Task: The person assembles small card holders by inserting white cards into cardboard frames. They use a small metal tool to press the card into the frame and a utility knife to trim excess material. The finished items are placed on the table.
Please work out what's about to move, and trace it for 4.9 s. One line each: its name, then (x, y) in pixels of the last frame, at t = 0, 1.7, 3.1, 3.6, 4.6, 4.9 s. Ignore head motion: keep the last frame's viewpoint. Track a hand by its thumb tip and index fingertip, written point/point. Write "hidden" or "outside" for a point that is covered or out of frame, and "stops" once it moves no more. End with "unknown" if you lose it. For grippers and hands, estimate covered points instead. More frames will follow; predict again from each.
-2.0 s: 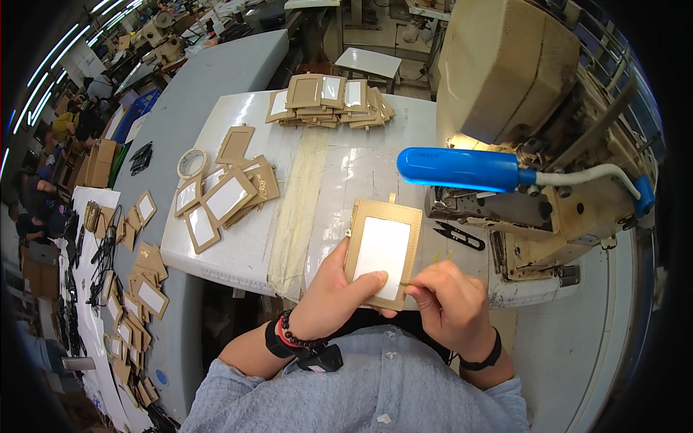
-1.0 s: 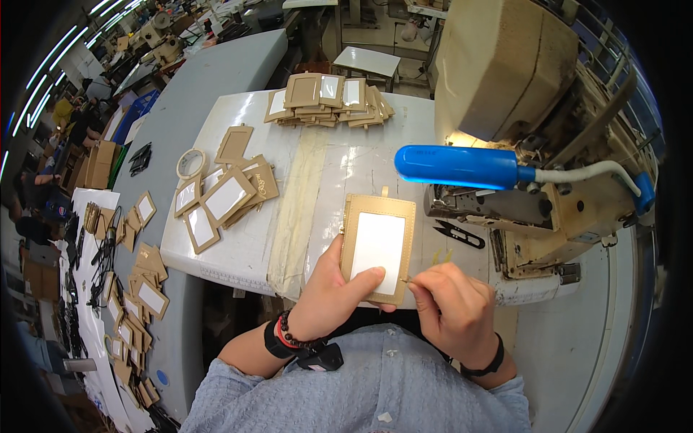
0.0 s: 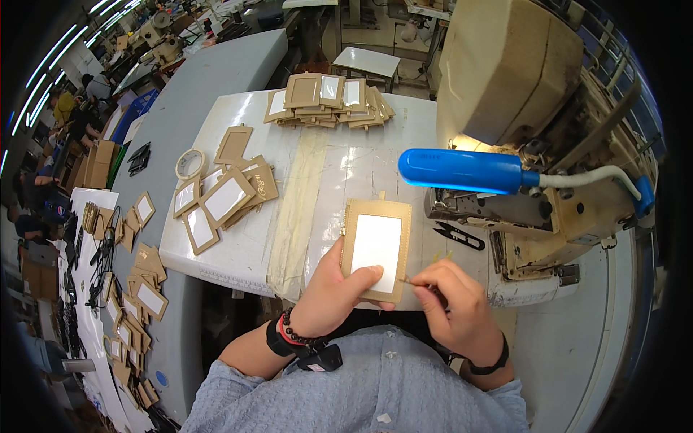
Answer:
awl with wooden handle: (431, 288) (452, 286) (450, 304) (447, 305) (445, 309) (443, 310)
left hand: (379, 269)/(378, 238) (385, 277)/(381, 234) (393, 287)/(388, 240) stops
right hand: (418, 289)/(423, 287) (443, 277)/(419, 294) (433, 303)/(419, 308) (428, 304)/(416, 309) (425, 311)/(415, 311) (421, 312)/(412, 310)

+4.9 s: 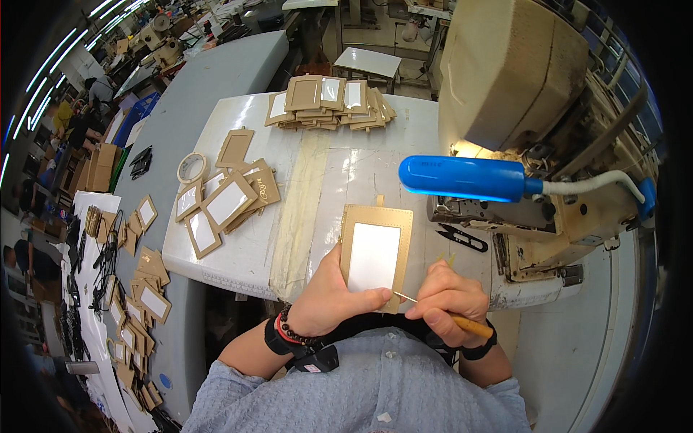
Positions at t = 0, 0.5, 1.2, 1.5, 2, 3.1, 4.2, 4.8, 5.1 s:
tan card holder with white card: (375, 257) (372, 257) (392, 260) (388, 259) (396, 264) (398, 271) (404, 286) (409, 276) (408, 274)
awl with wooden handle: (445, 314) (440, 324) (451, 277) (437, 277) (433, 265) (405, 337) (435, 294) (406, 340) (404, 338)
left hand: (391, 292)/(382, 244) (386, 289)/(377, 243) (390, 286)/(379, 245) (384, 287)/(381, 258) (383, 286)/(385, 260) (366, 284)/(383, 280) (380, 291)/(389, 271) (374, 269)/(386, 272) (373, 270)/(385, 270)
right hand: (422, 316)/(414, 314) (411, 314)/(412, 314) (421, 260)/(414, 286) (405, 265)/(413, 284) (406, 247)/(409, 273) (384, 324)/(387, 318) (405, 283)/(404, 301) (381, 327)/(391, 317) (378, 325)/(389, 313)

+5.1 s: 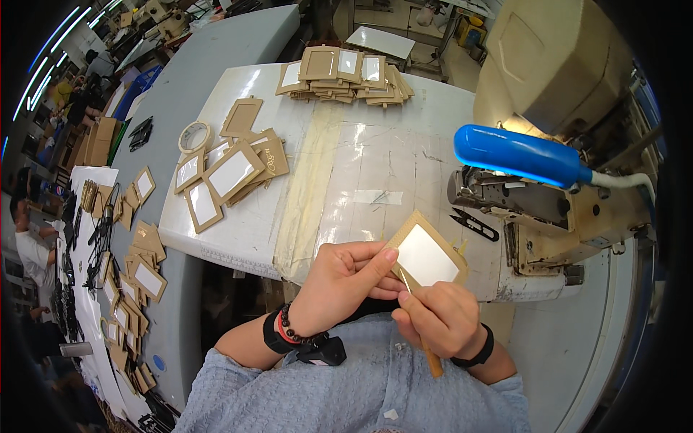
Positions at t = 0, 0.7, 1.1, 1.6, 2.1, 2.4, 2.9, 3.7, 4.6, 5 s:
tan card holder with white card: (427, 258) (428, 257) (428, 258) (424, 277) (405, 270) (396, 283) (401, 281) (409, 263) (404, 265) (405, 279)
awl with wooden handle: (420, 326) (420, 326) (420, 326) (460, 276) (450, 254) (451, 258) (445, 272) (417, 313) (429, 307) (442, 269)
left hand: (391, 252)/(401, 252) (392, 253)/(401, 248) (392, 254)/(401, 248) (398, 273)/(407, 257) (386, 251)/(395, 246) (386, 264)/(396, 256) (387, 251)/(397, 242) (371, 248)/(379, 227) (378, 259)/(392, 231) (380, 261)/(395, 235)
right hand: (393, 311)/(406, 299) (395, 310)/(408, 298) (397, 308)/(409, 298) (425, 262)/(429, 284) (431, 228)/(420, 252) (426, 237)/(430, 259) (425, 261)/(425, 268) (404, 311)/(401, 301) (419, 299)/(415, 290) (454, 255)/(432, 261)

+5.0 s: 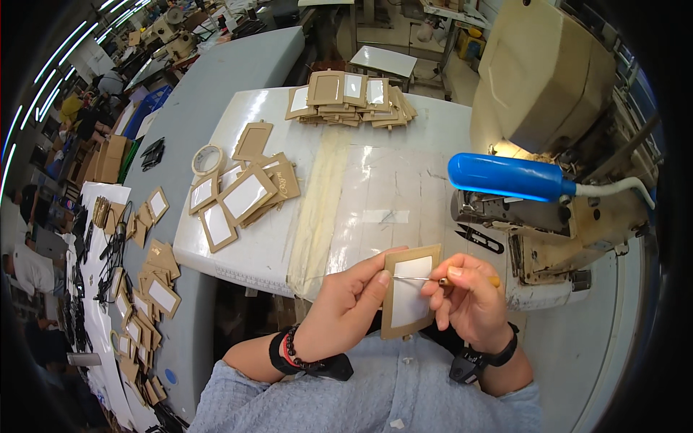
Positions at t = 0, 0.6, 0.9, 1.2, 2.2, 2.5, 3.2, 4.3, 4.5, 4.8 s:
tan card holder with white card: (412, 292) (408, 304) (410, 287) (407, 289) (411, 295) (410, 296) (407, 298) (413, 317) stops
awl with wooden handle: (446, 281) (447, 283) (440, 297) (443, 286) (443, 318) (438, 323) (448, 292) (457, 326) stops
left hand: (387, 276)/(401, 252) (385, 287)/(397, 263) (382, 272)/(397, 244) (380, 279)/(393, 248) (381, 279)/(398, 251) (383, 282)/(397, 251) (384, 280)/(397, 249) (391, 299)/(411, 267) stops
right hand: (457, 268)/(436, 275) (453, 276)/(435, 283) (441, 297)/(426, 293) (453, 280)/(434, 281) (437, 316)/(424, 308) (435, 318)/(421, 310) (454, 285)/(433, 289) (452, 323)/(437, 318) stops

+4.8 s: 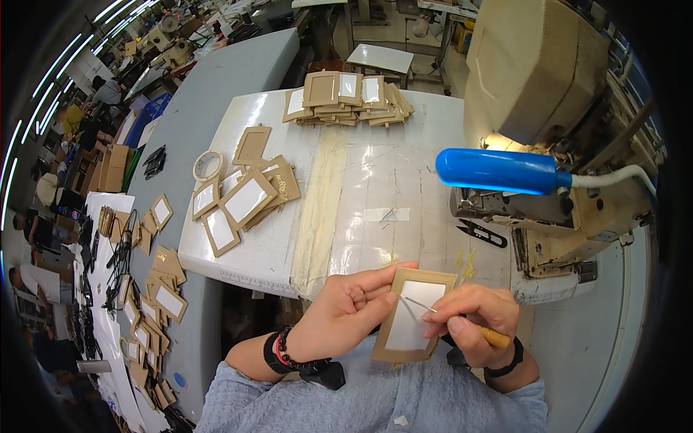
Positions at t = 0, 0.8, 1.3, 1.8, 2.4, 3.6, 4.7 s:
tan card holder with white card: (415, 315) (412, 286) (414, 307) (433, 285) (443, 293) stops
awl with wooden handle: (457, 323) (449, 287) (492, 274) (473, 280) (486, 277) (483, 287) (487, 299)
left hand: (393, 298)/(410, 265) (387, 279)/(399, 242) (397, 288)/(414, 261) (409, 263)/(422, 247) (409, 270)/(417, 275) (410, 286)/(411, 285) (417, 272)/(428, 271)
right hand: (452, 320)/(437, 315) (454, 282)/(433, 288) (488, 258)/(471, 269) (448, 269)/(439, 258) (457, 272)/(442, 261) (451, 283)/(441, 269) (459, 285)/(453, 269)

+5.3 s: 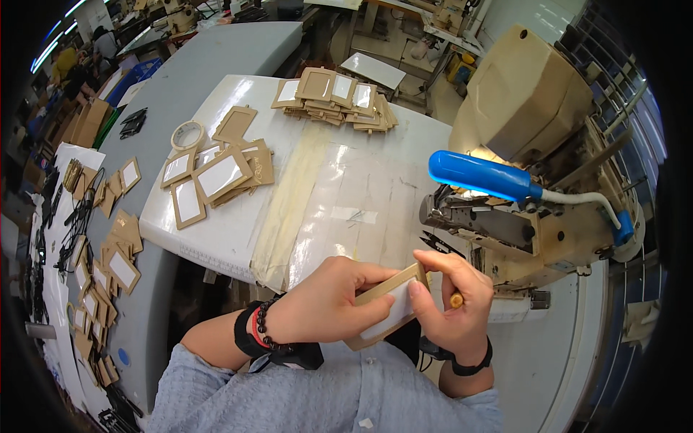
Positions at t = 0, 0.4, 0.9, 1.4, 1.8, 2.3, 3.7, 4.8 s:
tan card holder with white card: (388, 307) (388, 299) (397, 302) (402, 296) (403, 295) (402, 292) (394, 291) (380, 291)
awl with wooden handle: (456, 300) (452, 298) (522, 331) (450, 316) (447, 310) (443, 305) (441, 308) (394, 280)
left hand: (390, 299)/(405, 284) (389, 307)/(404, 282) (394, 298)/(410, 270) (397, 297)/(405, 261) (397, 296)/(404, 261) (395, 289)/(408, 258) (389, 283)/(399, 256) (367, 284)/(374, 263)
right hand: (415, 287)/(422, 253) (410, 288)/(423, 262) (571, 332)/(533, 292) (450, 314)/(433, 301) (444, 306)/(431, 296) (438, 303)/(427, 290) (429, 311)/(423, 295) (401, 292)/(400, 273)

